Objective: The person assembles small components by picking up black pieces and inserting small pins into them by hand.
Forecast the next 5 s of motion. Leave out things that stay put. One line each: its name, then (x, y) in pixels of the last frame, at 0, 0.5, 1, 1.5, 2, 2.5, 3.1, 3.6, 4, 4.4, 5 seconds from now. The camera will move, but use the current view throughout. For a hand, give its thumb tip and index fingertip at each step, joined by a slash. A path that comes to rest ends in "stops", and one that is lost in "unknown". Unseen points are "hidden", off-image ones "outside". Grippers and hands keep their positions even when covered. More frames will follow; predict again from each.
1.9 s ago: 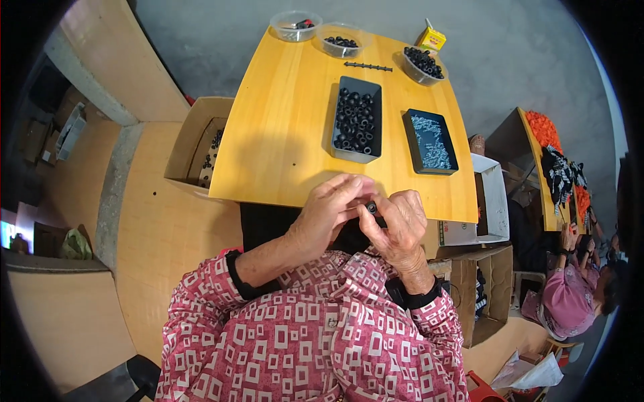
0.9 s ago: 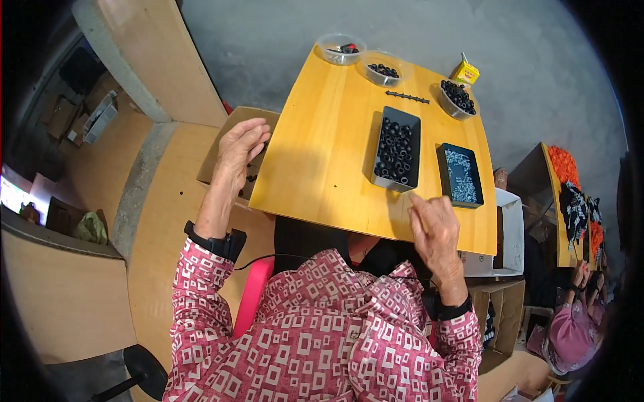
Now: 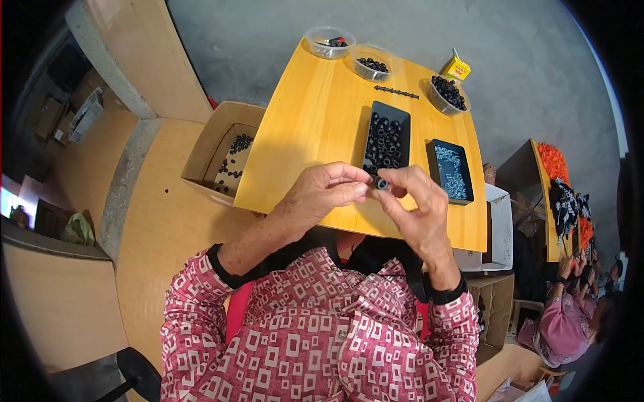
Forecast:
dark gray rectangular tray of black beads: (386, 141) (386, 141) (386, 141) (386, 153) (390, 174) (393, 181) stops
round black plastic bead: (381, 184) (399, 212) (382, 226) (353, 195) (358, 204) (358, 209) (358, 202) (360, 206) (371, 192) (388, 205) (394, 237)
small black plastic plunger: hidden hidden hidden hidden hidden hidden hidden hidden (384, 193) (400, 208) (425, 196)
left hand: (362, 186)/(367, 183) (393, 208)/(401, 211) (376, 221)/(381, 223) (347, 194)/(354, 194) (351, 200)/(355, 198) (349, 206)/(357, 206) (349, 199)/(358, 199) (354, 203)/(363, 202) (364, 191)/(371, 191) (381, 202)/(388, 200) (389, 226)/(394, 226)
right hand: (379, 194)/(384, 174) (400, 222)/(406, 205) (415, 168)/(426, 152) (403, 174)/(404, 166) (406, 197)/(415, 174) (409, 205)/(415, 181) (408, 167)/(407, 158) (395, 161)/(392, 155) (389, 201)/(396, 191) (398, 216)/(402, 206) (424, 201)/(428, 195)

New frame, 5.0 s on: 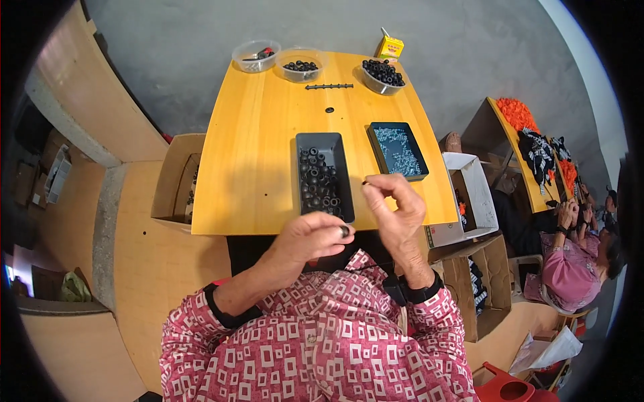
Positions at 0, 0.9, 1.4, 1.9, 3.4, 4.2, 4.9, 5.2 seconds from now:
round black plastic bead: (344, 231) (333, 196) (348, 204) (342, 200) (375, 194) (349, 220) (344, 207) (348, 208)
small black plastic plunger: (365, 183) (359, 180) (359, 180) (359, 180) (359, 180) (359, 180) (356, 200) hidden
left hand: (334, 222)/(343, 220) (325, 194)/(328, 193) (342, 203)/(348, 204) (338, 198)/(343, 198) (367, 192)/(373, 191) (342, 217)/(350, 216) (337, 208)/(344, 203) (337, 208)/(345, 204)
right hand: (367, 188)/(370, 181) (356, 223)/(350, 209) (418, 177)/(411, 157) (397, 165)/(397, 157) (386, 197)/(385, 186) (373, 210)/(373, 196) (360, 213)/(359, 199) (359, 222)/(358, 204)

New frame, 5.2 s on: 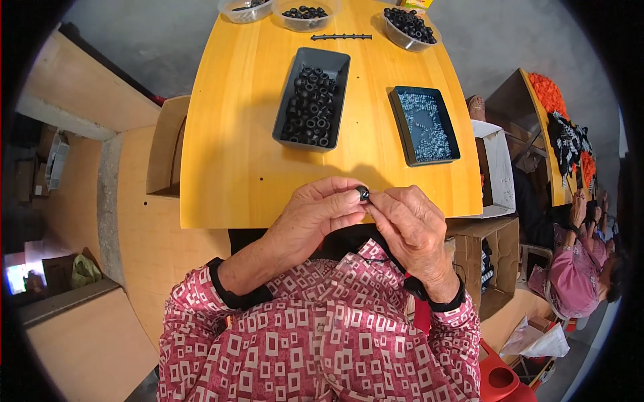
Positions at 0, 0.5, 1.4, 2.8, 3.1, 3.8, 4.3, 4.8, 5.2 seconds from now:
round black plastic bead: (362, 193) (362, 188) (370, 166) (382, 184) (393, 198) (390, 203) stops
small black plastic plunger: hidden hidden (385, 168) (390, 196) (412, 192) (402, 200) (403, 200) (396, 203) hidden
left hand: (350, 194)/(359, 186) (352, 188)/(363, 182) (358, 166)/(363, 158) (372, 185)/(379, 177) (379, 196)/(391, 190) (379, 201)/(387, 197) (379, 204)/(389, 199) stops
right hand: (375, 212)/(376, 193) (380, 220)/(373, 192) (379, 183)/(386, 174) (389, 210)/(401, 196) (412, 205)/(419, 191) (403, 215)/(409, 197) (403, 212)/(409, 199) (397, 214)/(401, 199) (390, 219)/(394, 197)

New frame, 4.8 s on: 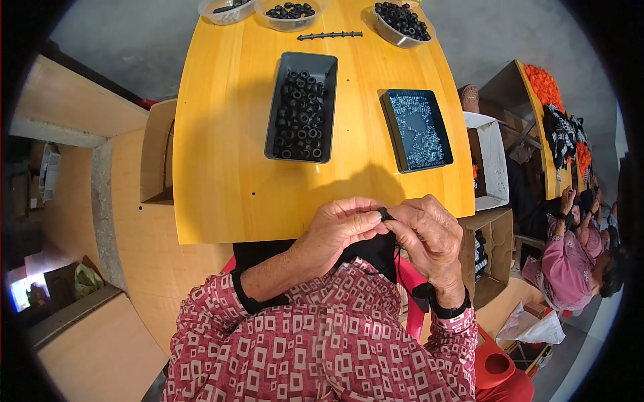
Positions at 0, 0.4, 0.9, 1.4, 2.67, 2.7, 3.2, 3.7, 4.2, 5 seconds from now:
round black plastic bead: (382, 214) (380, 212) (383, 211) (381, 210) (380, 219) (380, 217) (375, 214) (384, 214) (380, 217) (361, 208)
left hand: (373, 212)/(382, 209) (372, 213)/(378, 208) (371, 209)/(382, 209) (369, 207)/(378, 211) (377, 214)/(379, 213) (377, 213)/(380, 213) (371, 210)/(377, 211) (376, 213)/(380, 214) (371, 209)/(375, 213) (350, 193)/(354, 173)
right hand: (390, 225)/(395, 211) (384, 227)/(387, 207) (380, 219)/(391, 200) (381, 216)/(393, 196) (378, 222)/(389, 204) (378, 222)/(387, 203) (369, 223)/(384, 197) (380, 220)/(393, 199) (375, 219)/(388, 206) (358, 209)/(367, 191)

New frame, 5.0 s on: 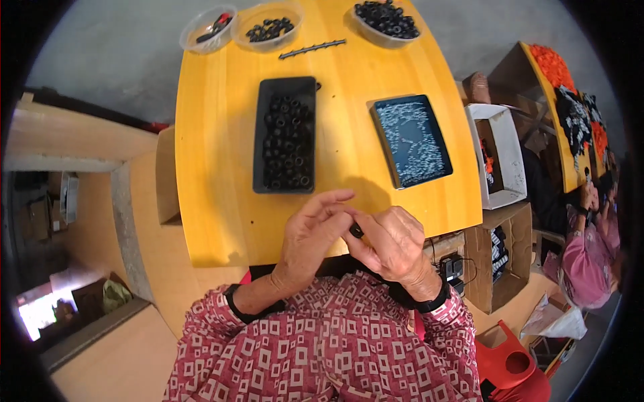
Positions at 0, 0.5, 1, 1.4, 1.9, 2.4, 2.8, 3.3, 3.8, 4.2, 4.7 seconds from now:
dark gray rectangular tray of black beads: (286, 135) (286, 135) (286, 135) (286, 135) (286, 135) (286, 135) (286, 135) (286, 135) (286, 135) (316, 132) (310, 143)
round black plastic bead: hidden hidden hidden hidden (324, 159) (350, 217) (343, 217) (334, 217) (300, 205) (274, 194) (293, 204)
left hand: (343, 217)/(350, 195) (227, 189)/(230, 170) (172, 165)/(168, 152) (297, 146)/(302, 142) (314, 167)/(321, 158) (340, 213)/(348, 209) (335, 215)/(342, 206) (327, 221)/(333, 208) (296, 210)/(301, 196) (266, 197)/(273, 183) (282, 202)/(291, 184)
right hand: (354, 231)/(360, 214) (342, 226)/(332, 210) (343, 233)/(332, 219) (342, 245)/(333, 231) (357, 234)/(354, 214) (354, 228)/(352, 210) (347, 225)/(345, 212) (339, 226)/(336, 211) (339, 162)/(356, 135) (354, 158)/(353, 161) (355, 166)/(357, 152)

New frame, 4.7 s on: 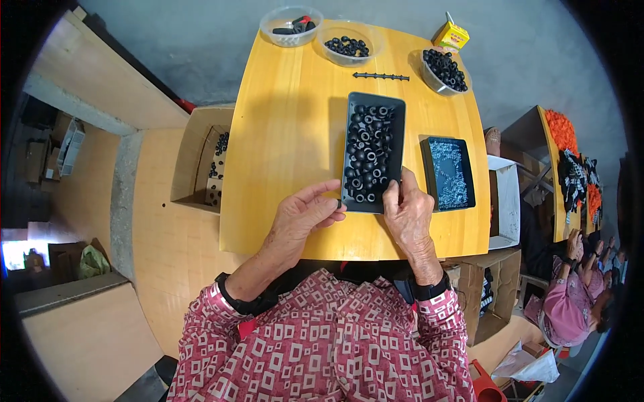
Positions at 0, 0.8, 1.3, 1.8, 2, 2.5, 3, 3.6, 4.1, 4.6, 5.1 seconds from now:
round black plastic bead: (338, 204) (338, 199) (341, 201) (337, 204) (338, 204) (341, 200) (362, 208) (372, 205) (359, 202) (367, 206) (371, 220)
small black plastic plunger: hidden hidden hidden hidden hidden hidden (376, 203) (401, 207) (402, 203) stops
left hand: (331, 200)/(337, 187) (333, 198)/(338, 184) (335, 199)/(342, 187) (331, 198)/(342, 192) (332, 199)/(344, 194) (332, 195)/(342, 190) (352, 203)/(363, 197) (368, 206)/(377, 199) (357, 203)/(363, 197) (363, 205)/(371, 199) (369, 217)/(374, 215)
right hand: (394, 182)/(397, 171) (394, 183)/(398, 165) (398, 184)/(400, 167) (397, 157)/(396, 146) (376, 152)/(374, 149) (372, 148)/(369, 142) (383, 211)/(381, 196) (401, 215)/(405, 209) (399, 204)/(402, 201) (449, 181)/(451, 171) (442, 172)/(443, 160)

